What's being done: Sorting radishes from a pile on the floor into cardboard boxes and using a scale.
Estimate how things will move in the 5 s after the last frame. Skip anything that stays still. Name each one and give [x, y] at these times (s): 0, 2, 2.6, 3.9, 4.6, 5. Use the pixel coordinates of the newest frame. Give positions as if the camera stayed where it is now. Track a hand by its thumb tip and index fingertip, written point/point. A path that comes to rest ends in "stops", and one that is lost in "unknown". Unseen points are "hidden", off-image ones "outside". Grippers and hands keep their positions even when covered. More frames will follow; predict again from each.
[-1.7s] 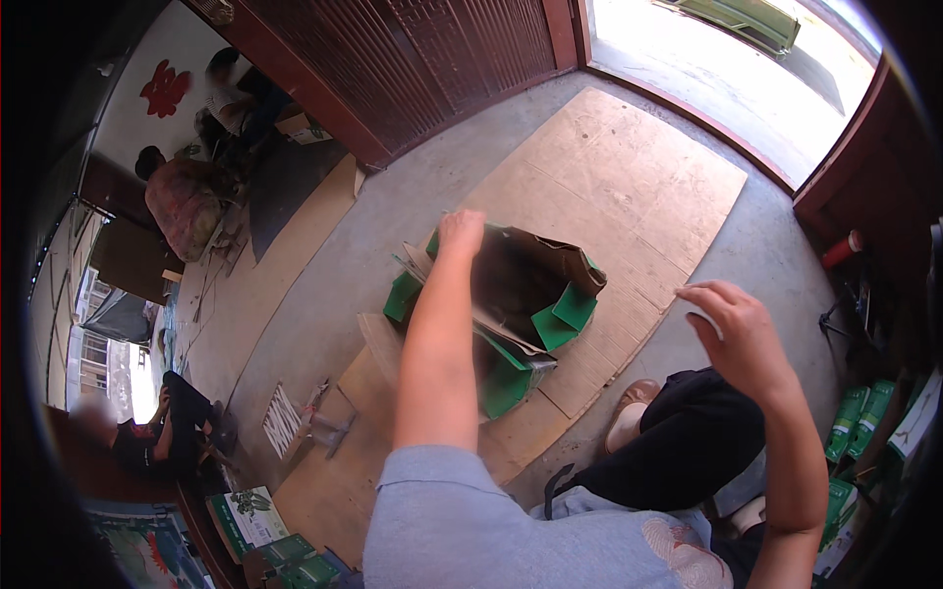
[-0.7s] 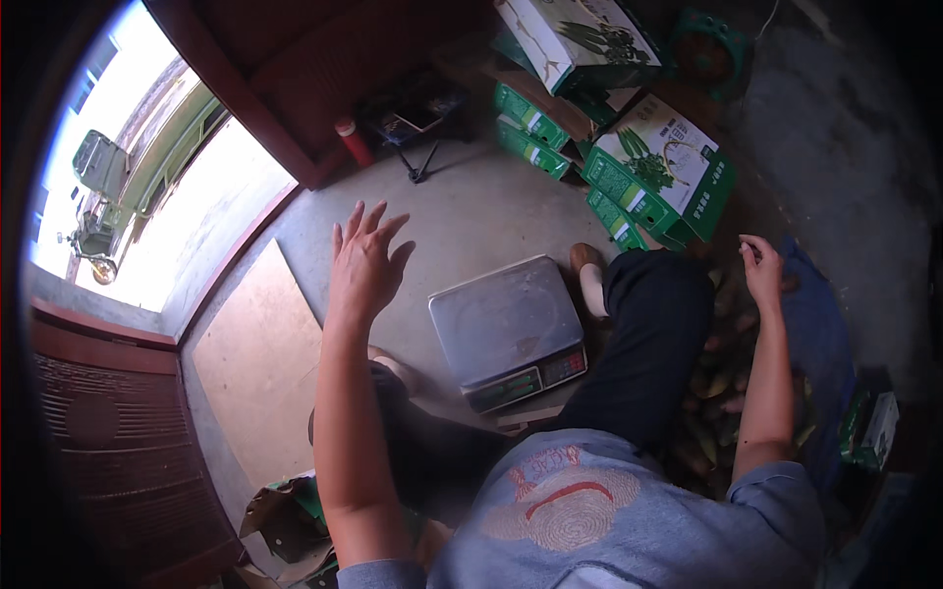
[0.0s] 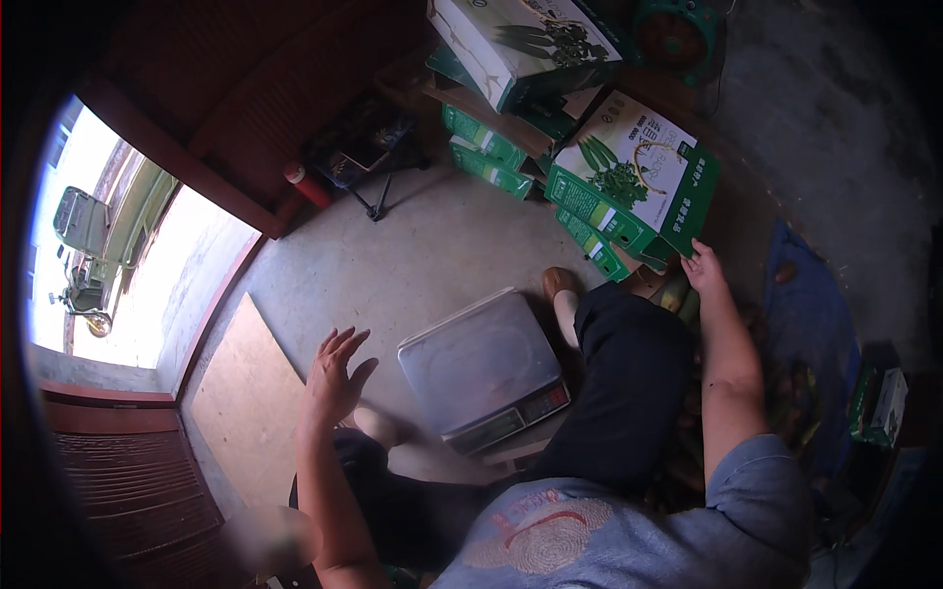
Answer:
green and white radish box with rope handles: [631, 174] [410, 301] [451, 374] [473, 373] stops
left hand: [372, 363]/[365, 332] [242, 359]/[255, 336] [340, 377]/[332, 358] [255, 359]/[262, 345] [272, 366]/[273, 349] [279, 369]/[285, 355]
right hand: [692, 236]/[691, 236] [537, 252]/[499, 246] [578, 378]/[548, 377] [712, 446]/[712, 435] [682, 512]/[677, 505] [694, 503]/[690, 491]

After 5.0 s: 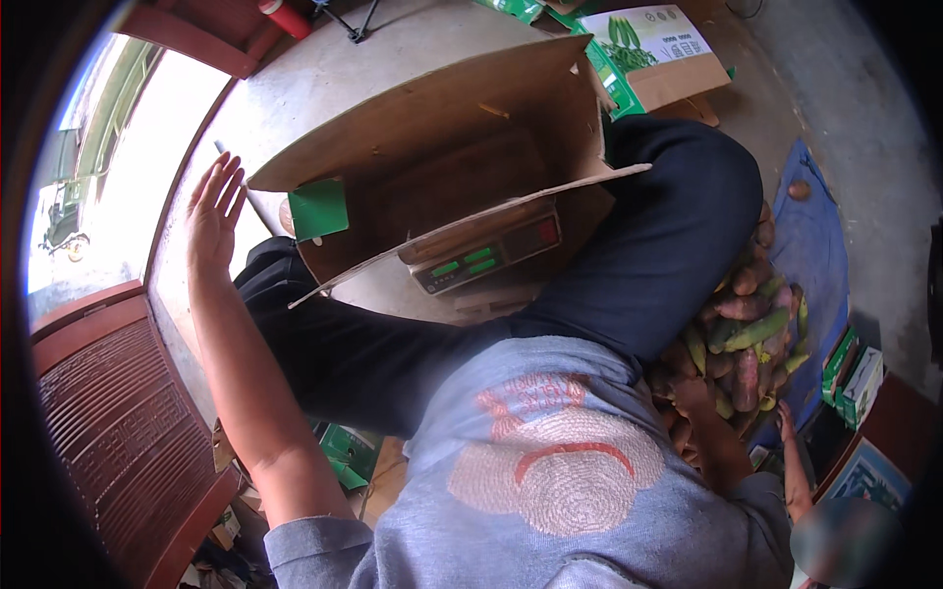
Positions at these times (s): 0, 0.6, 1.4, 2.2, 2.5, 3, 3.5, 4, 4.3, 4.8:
green and white radish box with rope handles: [442, 169] [442, 169] [471, 193] [471, 211] [472, 210] [456, 200] [461, 171] stops
short green radish: hidden [817, 249] [438, 176] hidden hidden hidden hidden hidden hidden hidden
left hand: [214, 167]/[225, 155] [289, 145]/[290, 107] [328, 139]/[328, 132] [327, 143]/[327, 140] [327, 142]/[328, 137] [318, 136]/[322, 116] [208, 122]/[216, 109] [192, 143]/[203, 144] [188, 167]/[201, 163] [185, 173]/[196, 165]
right hand: [678, 397]/[675, 383] [834, 271]/[853, 251] [445, 175]/[431, 165] [398, 188]/[399, 180] [404, 189]/[404, 184] [483, 130]/[417, 113] [774, 292]/[779, 267] [712, 376]/[717, 370] [701, 377]/[709, 378] [698, 366]/[699, 376]

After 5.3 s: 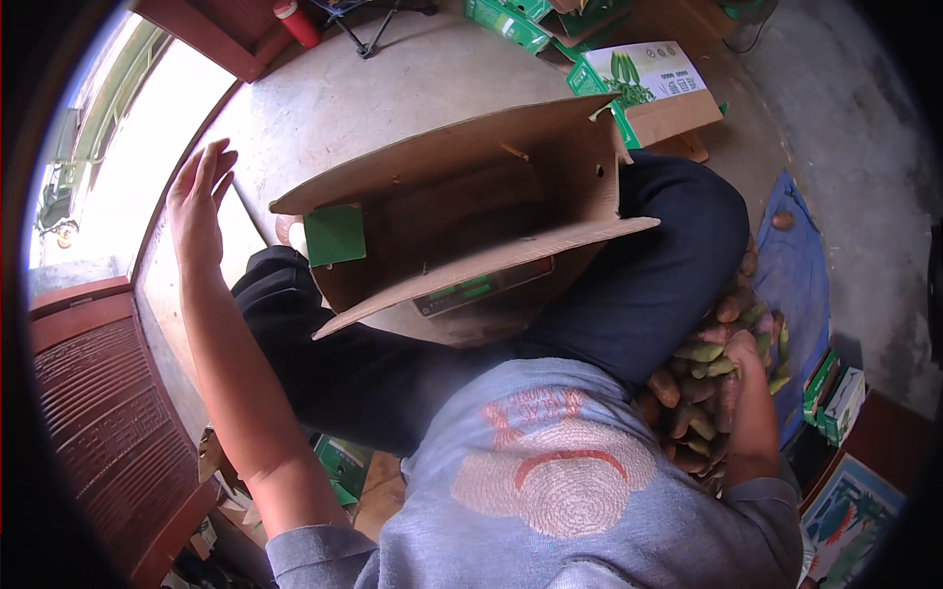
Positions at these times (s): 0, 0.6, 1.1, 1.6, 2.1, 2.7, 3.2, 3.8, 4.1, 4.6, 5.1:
green and white radish box with rope handles: [464, 206] [466, 214] [462, 234] [465, 228] [477, 222] [463, 206] stops
long slender green radish: [700, 352] [820, 107] [454, 186] [451, 195] hidden hidden hidden hidden hidden hidden hidden
left hand: [212, 151]/[226, 143] [337, 178]/[347, 148] [337, 179]/[343, 161] [337, 177]/[341, 163] [341, 181]/[342, 164] [203, 189]/[219, 179] [223, 226]/[228, 245] [238, 247]/[241, 239] [237, 246]/[242, 237] [233, 250]/[238, 241] [233, 251]/[237, 244]
right hand: [732, 346]/[737, 351] [924, 198]/[914, 205] [516, 176]/[533, 173] [493, 173]/[504, 170] [801, 170]/[805, 143] [721, 379]/[719, 371] [690, 384]/[690, 379] [642, 393]/[642, 385] [631, 413]/[633, 409] [649, 370]/[650, 370] [684, 323]/[683, 313]

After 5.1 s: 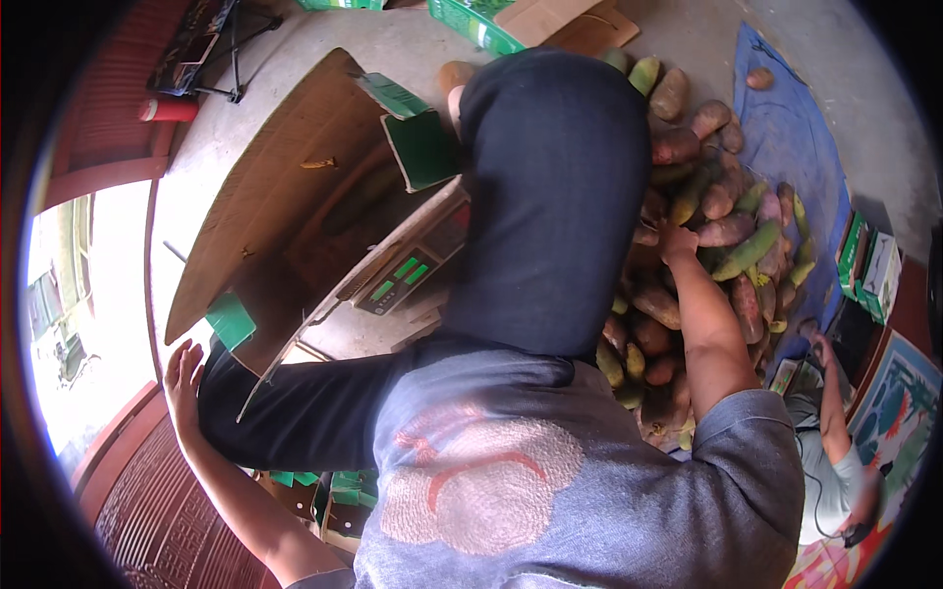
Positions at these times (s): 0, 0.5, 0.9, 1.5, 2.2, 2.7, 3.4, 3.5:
green and white radish box with rope handles: [324, 221] [324, 221] [324, 221] [331, 241] [338, 247] [337, 238] [327, 216] [327, 216]
thick green radish with yellow end: [690, 197] [693, 186] [736, 132] outside [337, 229] [358, 239] stops
left hand: [184, 351]/[188, 340] [174, 346]/[178, 335] [148, 334]/[147, 309] [181, 287]/[182, 274] [179, 282]/[181, 274] [175, 280]/[174, 269] [112, 315]/[126, 288] [116, 319]/[126, 292]
right hand: [667, 235]/[664, 222] [708, 171]/[710, 167] [792, 121]/[789, 118] unknown

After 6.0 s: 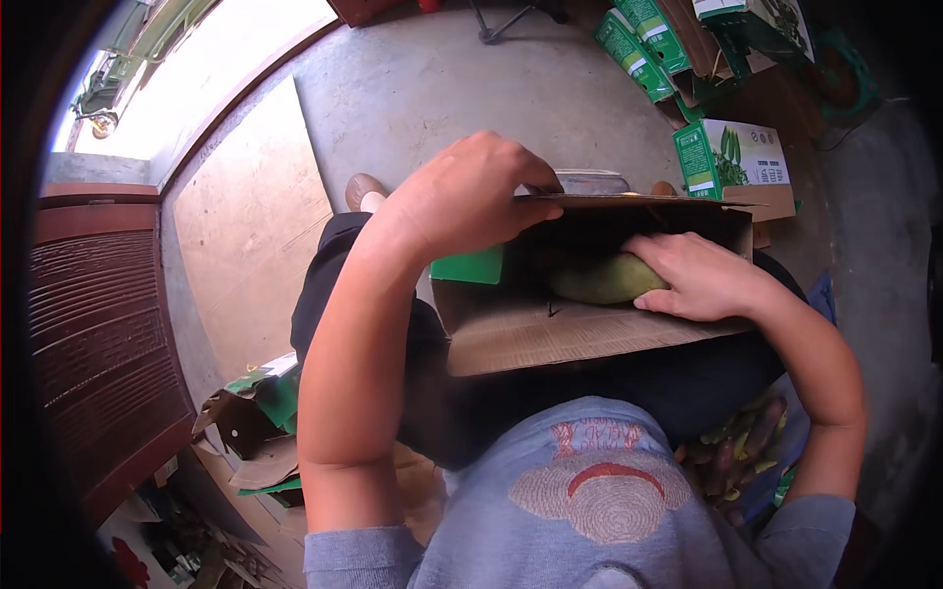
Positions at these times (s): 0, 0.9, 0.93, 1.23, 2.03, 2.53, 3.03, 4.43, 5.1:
green and white radish box with rope handles: [589, 280] [587, 267] [588, 266] [588, 272] [593, 282] [589, 281] [591, 275] [610, 259] [610, 259]
curved light green radish: [604, 278] [580, 270] [575, 269] [569, 241] [603, 264] [597, 258] [586, 261] hidden hidden
left hand: [548, 210]/[540, 188] [538, 200]/[539, 185] [538, 201]/[539, 185] [539, 206]/[540, 191] [548, 209]/[547, 193] [548, 216]/[550, 198] [551, 206]/[546, 188] [559, 199]/[560, 169] [383, 65]/[399, 50]
right hand: [646, 302]/[638, 254] [607, 282]/[585, 250] [604, 284]/[581, 250] [597, 266]/[581, 224] [626, 282]/[629, 235] [609, 263]/[625, 264] [599, 283]/[613, 243] [880, 349]/[887, 296] [755, 419]/[755, 411]

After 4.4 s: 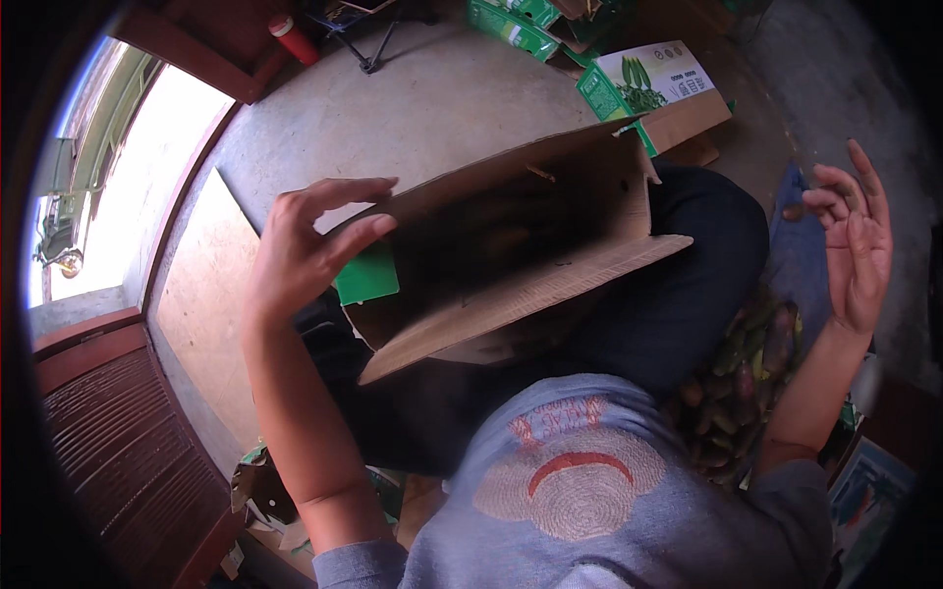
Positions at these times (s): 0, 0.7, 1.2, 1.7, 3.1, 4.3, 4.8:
green and white radish box with rope handles: [504, 247] [504, 247] [504, 247] [504, 247] [506, 250] [422, 213] [422, 213]
left hand: [382, 218]/[381, 189] [208, 187]/[226, 158] [205, 238]/[212, 213] [206, 254]/[206, 235] [367, 212]/[365, 196] [195, 221]/[203, 211] [191, 244]/[200, 233]
right hand: [840, 215]/[825, 148] [754, 328]/[752, 320] [705, 401]/[722, 387] [697, 403]/[719, 390] [648, 213]/[623, 161] [681, 381]/[693, 359] [674, 388]/[687, 363]

